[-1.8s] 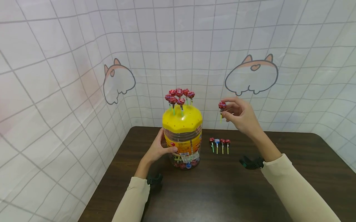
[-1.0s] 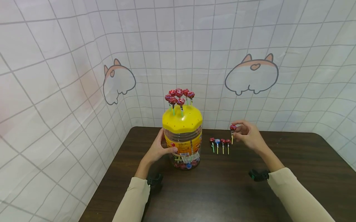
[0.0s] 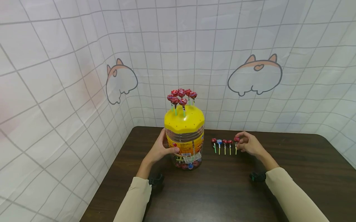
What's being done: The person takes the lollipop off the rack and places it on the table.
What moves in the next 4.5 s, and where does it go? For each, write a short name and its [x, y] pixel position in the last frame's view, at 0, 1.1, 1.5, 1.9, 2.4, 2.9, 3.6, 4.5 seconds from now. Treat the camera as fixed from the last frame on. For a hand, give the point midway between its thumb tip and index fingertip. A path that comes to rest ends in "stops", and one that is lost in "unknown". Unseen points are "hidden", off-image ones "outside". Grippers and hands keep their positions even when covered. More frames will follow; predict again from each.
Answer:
right hand: [233, 140] [233, 141] [233, 142] [233, 142] [232, 142] [232, 131] [205, 109] [194, 94]

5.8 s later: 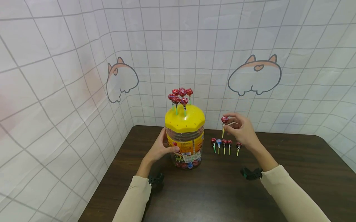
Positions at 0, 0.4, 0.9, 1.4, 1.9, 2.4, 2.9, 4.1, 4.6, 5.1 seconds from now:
red lollipop with yellow stick: [225, 121] [224, 133] [220, 143] [216, 151] [215, 153] [215, 154] stops
right hand: [221, 121] [220, 132] [218, 142] [213, 150] [212, 152] [212, 153] [211, 153] [208, 120] [189, 104] [184, 103]

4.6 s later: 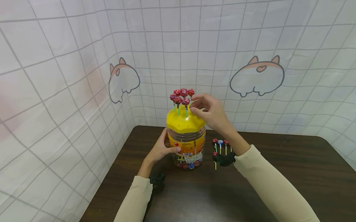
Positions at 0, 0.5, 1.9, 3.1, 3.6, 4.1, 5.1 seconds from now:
dark red lollipop with green stick: [186, 104] [186, 104] [223, 123] [224, 149] [224, 153] [223, 155] [222, 157]
right hand: [190, 105] [186, 104] [220, 123] [221, 147] [221, 152] [219, 153] [220, 155]

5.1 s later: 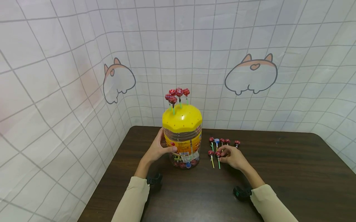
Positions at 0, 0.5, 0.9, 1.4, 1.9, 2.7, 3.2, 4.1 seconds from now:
bright red lollipop with green stick: [186, 93] [186, 93] [186, 93] [186, 93] [186, 93] [195, 88] [208, 100] [223, 123]
right hand: [216, 153] [216, 153] [217, 147] [206, 121] [189, 96] [192, 88] [205, 99] [219, 122]

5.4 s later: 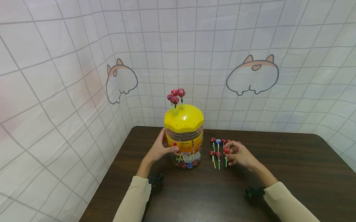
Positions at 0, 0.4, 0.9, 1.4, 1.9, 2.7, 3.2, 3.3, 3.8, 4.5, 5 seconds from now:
bright red lollipop with green stick: [226, 152] [226, 154] [226, 156] [225, 156] [225, 156] [225, 160] stops
dark red lollipop with green stick: [181, 94] [181, 94] [181, 94] [181, 94] [181, 94] [181, 94] [181, 94] [181, 94] [181, 94] [201, 100] [225, 122]
right hand: [223, 149] [222, 152] [222, 153] [223, 155] [222, 154] [208, 114] [186, 98] [184, 97] [181, 94] [199, 101] [221, 121]

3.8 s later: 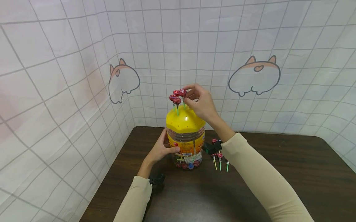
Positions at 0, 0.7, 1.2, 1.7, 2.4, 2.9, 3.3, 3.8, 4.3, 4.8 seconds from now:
dark red lollipop with green stick: [184, 94] [203, 100] [227, 122] [236, 141] [238, 154] [236, 157] [235, 158] [235, 158] [234, 159] [232, 160]
right hand: [184, 95] [201, 101] [223, 122] [231, 138] [234, 151] [232, 155] [231, 156] [231, 156] [231, 157] [231, 152]

